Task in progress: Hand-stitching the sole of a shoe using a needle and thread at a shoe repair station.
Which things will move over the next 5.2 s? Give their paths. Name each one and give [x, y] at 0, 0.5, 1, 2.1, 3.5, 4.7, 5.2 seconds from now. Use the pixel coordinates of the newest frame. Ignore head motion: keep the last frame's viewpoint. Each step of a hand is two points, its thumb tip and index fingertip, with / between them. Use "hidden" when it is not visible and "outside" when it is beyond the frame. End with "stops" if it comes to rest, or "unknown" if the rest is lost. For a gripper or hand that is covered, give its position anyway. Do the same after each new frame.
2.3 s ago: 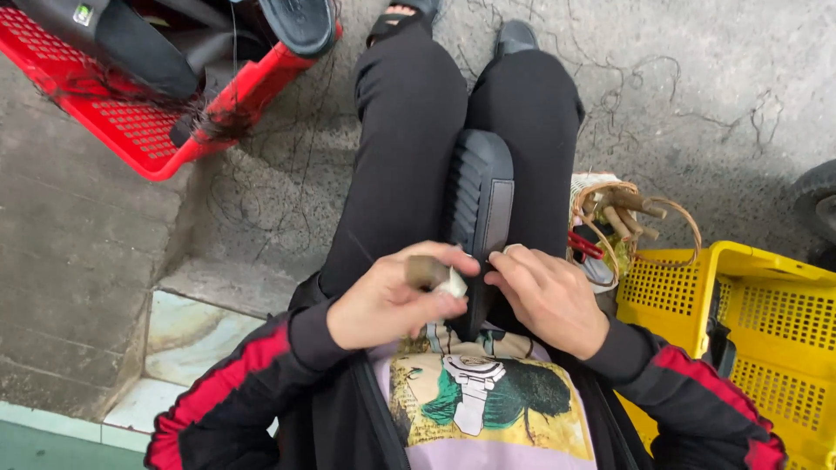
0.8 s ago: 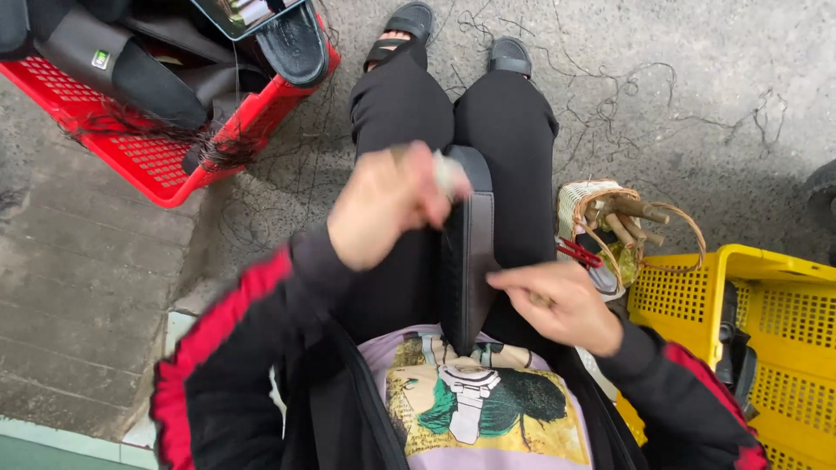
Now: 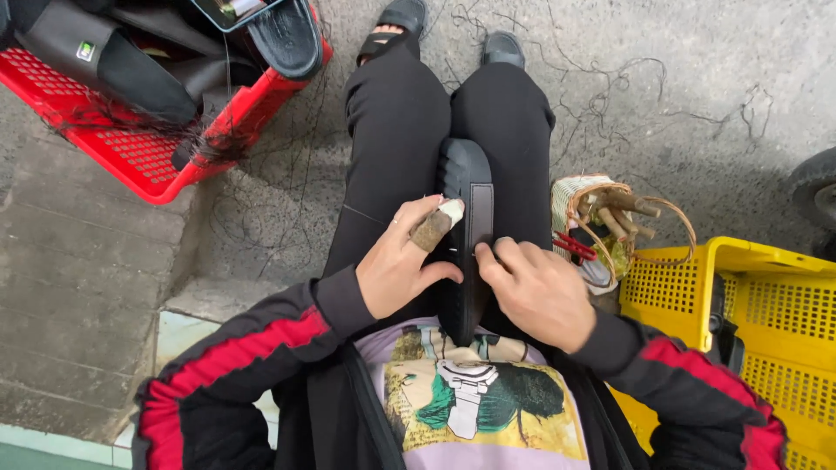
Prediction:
wooden-handled stitching awl: hidden hidden [458, 259] hidden [688, 248] [495, 254] [469, 248]
black stitching thread: [363, 214] [344, 253] [344, 266] [368, 265] [501, 265] [369, 195] [364, 198]
left hand: [466, 276]/[452, 211] [448, 298]/[435, 277] [447, 287]/[434, 260] [464, 302]/[458, 302] [451, 294]/[420, 256] [462, 271]/[447, 201] [461, 276]/[441, 220]
right hand: [499, 271]/[476, 251] [501, 270]/[481, 255] [482, 271]/[466, 250] [516, 296]/[496, 300] [668, 224]/[653, 235] [519, 263]/[485, 244] [485, 261]/[476, 242]

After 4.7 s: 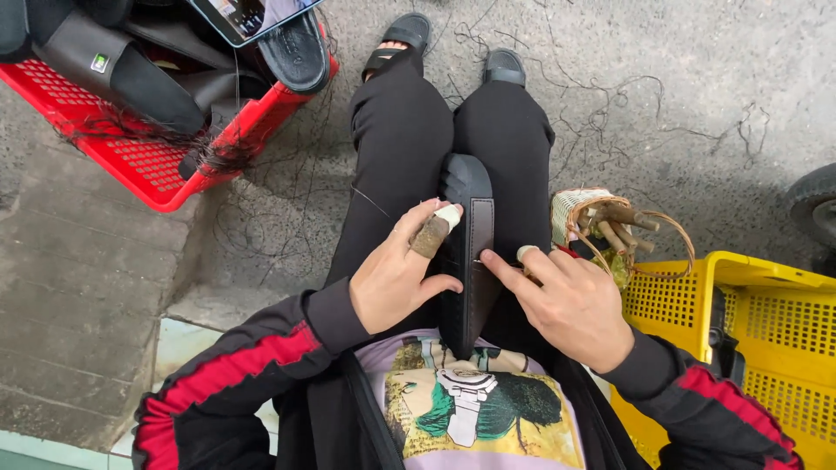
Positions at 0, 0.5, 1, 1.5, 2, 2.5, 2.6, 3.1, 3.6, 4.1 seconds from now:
wooden-handled stitching awl: [496, 264] [471, 258] [479, 263] [487, 268] [581, 263] [660, 262] [679, 261] [542, 284] [497, 254] [467, 248]
black stitching thread: [374, 205] [368, 208] [358, 217] [328, 285] [359, 261] [365, 256] [363, 247] [361, 226] [358, 204] [361, 209]
left hand: [464, 280]/[450, 211] [463, 286]/[443, 230] [465, 296]/[450, 216] [434, 287]/[446, 277] [476, 279]/[467, 252] [453, 285]/[449, 287] [460, 283]/[444, 279] [452, 172]/[476, 208] [456, 256]/[442, 185] [466, 272]/[449, 209]
right hand: [520, 274]/[487, 254] [487, 271]/[478, 252] [490, 272]/[472, 254] [486, 279]/[484, 253] [571, 282]/[523, 261] [517, 300]/[508, 287] [513, 300]/[508, 267] [509, 273]/[499, 271] [520, 260]/[484, 245] [489, 259]/[478, 243]

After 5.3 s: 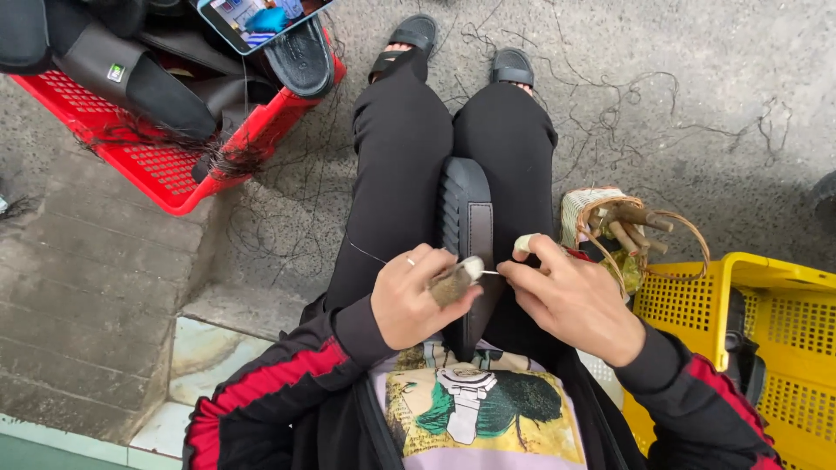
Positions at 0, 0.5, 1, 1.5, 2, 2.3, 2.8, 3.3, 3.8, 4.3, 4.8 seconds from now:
wooden-handled stitching awl: [499, 273] [507, 268] [506, 276] [511, 275] [515, 283] [508, 257] [495, 251] [470, 246] [465, 250] [506, 275] [515, 264]
black stitching thread: [367, 253] [374, 252] [369, 254] [350, 251] [451, 200] [423, 234] [375, 196] [372, 198] [342, 252] [365, 246] [367, 243]
left hand: [475, 284]/[460, 281] [488, 282]/[467, 286] [471, 283]/[452, 284] [464, 291]/[424, 246] [429, 112]/[451, 169] [390, 173]/[389, 139] [467, 270]/[453, 202] [472, 271]/[457, 201] [447, 257]/[446, 240] [475, 269]/[476, 275] [471, 277]/[449, 287]
right hand: [518, 282]/[502, 271] [529, 274]/[516, 269] [514, 283]/[505, 262] [504, 296]/[503, 240] [493, 269]/[480, 262] [518, 264]/[488, 243] [522, 261]/[487, 244] [495, 257]/[481, 239] [484, 264]/[475, 244] [535, 282]/[511, 266] [533, 277]/[516, 256]

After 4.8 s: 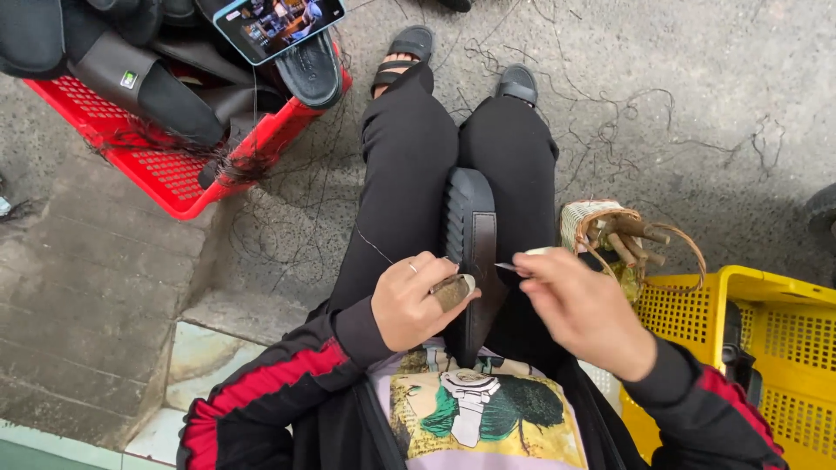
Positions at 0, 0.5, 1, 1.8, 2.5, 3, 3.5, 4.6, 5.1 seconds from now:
wooden-handled stitching awl: [517, 269] [537, 277] [526, 269] [493, 245] [488, 250] [514, 285] hidden [516, 243] [498, 237]
black stitching thread: [375, 247] [364, 244] [451, 191] [376, 199] [346, 250] [377, 239] [369, 238] [425, 193] [369, 215]
left hand: [476, 281]/[454, 290] [481, 288]/[430, 260] [435, 95]/[470, 134] [468, 263]/[453, 205] [451, 262]/[453, 245] [481, 261]/[484, 265] [480, 281]/[444, 254] [370, 113]/[354, 111] [467, 254]/[450, 202]
right hand: [535, 282]/[519, 261] [541, 296]/[540, 252] [501, 265]/[490, 262] [520, 257]/[487, 236] [487, 260]/[485, 236] [547, 286]/[513, 269] [569, 274]/[574, 217] [519, 245]/[497, 227] [522, 245]/[484, 226]

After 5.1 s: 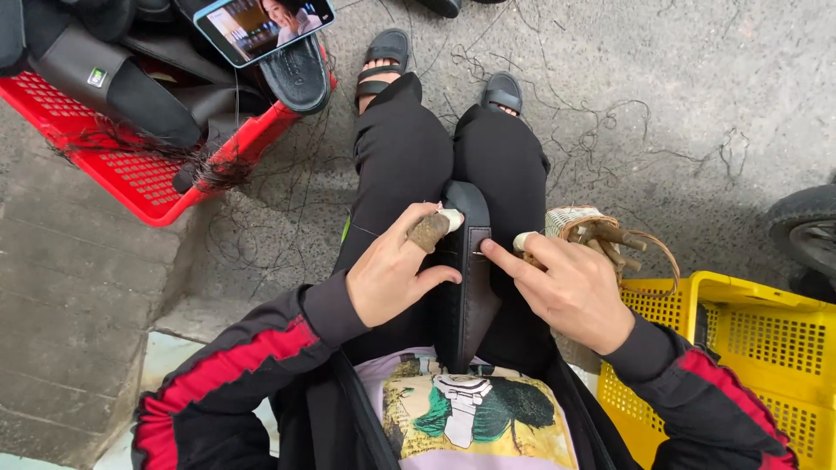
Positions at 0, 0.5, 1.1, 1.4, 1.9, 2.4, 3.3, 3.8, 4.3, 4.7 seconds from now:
wooden-handled stitching awl: [496, 255] [489, 252] [482, 251] [479, 250] [489, 262] [501, 273] [528, 264] [495, 237] [474, 233] [481, 237]
black stitching thread: [366, 231] [363, 230] [355, 238] [351, 242] [351, 261] [370, 237] hidden hidden hidden [346, 247]
left hand: [465, 271]/[449, 218] [469, 269]/[455, 217] [471, 270]/[454, 219] [463, 278]/[440, 256] [462, 268]/[453, 241] [474, 280]/[460, 279] [405, 56]/[443, 82] [461, 251]/[442, 201] [473, 248]/[453, 204] [450, 247]/[450, 231]
right hand: [519, 262]/[483, 244] [519, 264]/[485, 243] [497, 263]/[477, 244] [486, 263]/[482, 244] [522, 273]/[492, 249] [538, 269]/[520, 258] [500, 248]/[487, 244] [521, 248]/[487, 229] [495, 246]/[484, 227] [491, 248]/[487, 224]

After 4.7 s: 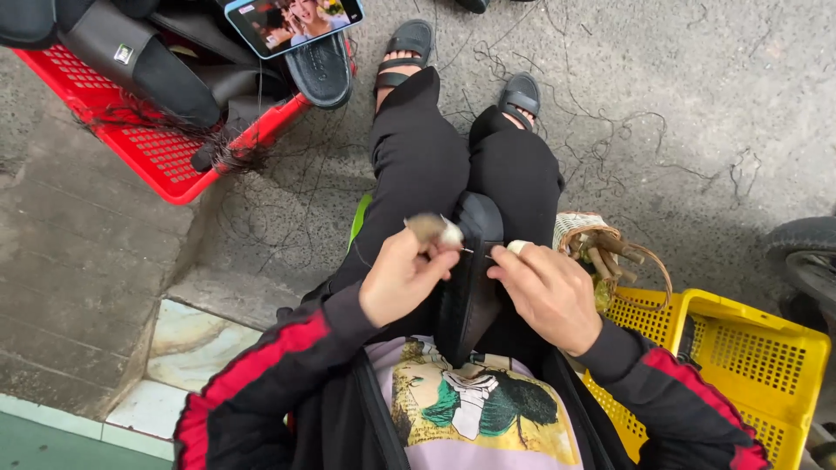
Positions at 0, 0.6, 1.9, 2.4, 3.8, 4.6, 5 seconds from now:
wooden-handled stitching awl: [487, 257] [507, 275] [538, 296] [508, 257] hidden [504, 273] [539, 266]
black stitching thread: [362, 256] [393, 246] hidden [444, 232] [381, 238] [390, 239] [431, 216]
left hand: [458, 264]/[460, 248] [482, 286]/[473, 293] [481, 186]/[492, 222] [411, 205]/[401, 169] [484, 265]/[500, 251] [481, 282]/[466, 282] [474, 231]/[488, 251]
right hand: [496, 267]/[494, 247] [528, 286]/[511, 278] [513, 280]/[501, 276] [530, 263]/[498, 244] [578, 283]/[538, 263] [512, 278]/[503, 272] [515, 276]/[509, 274]

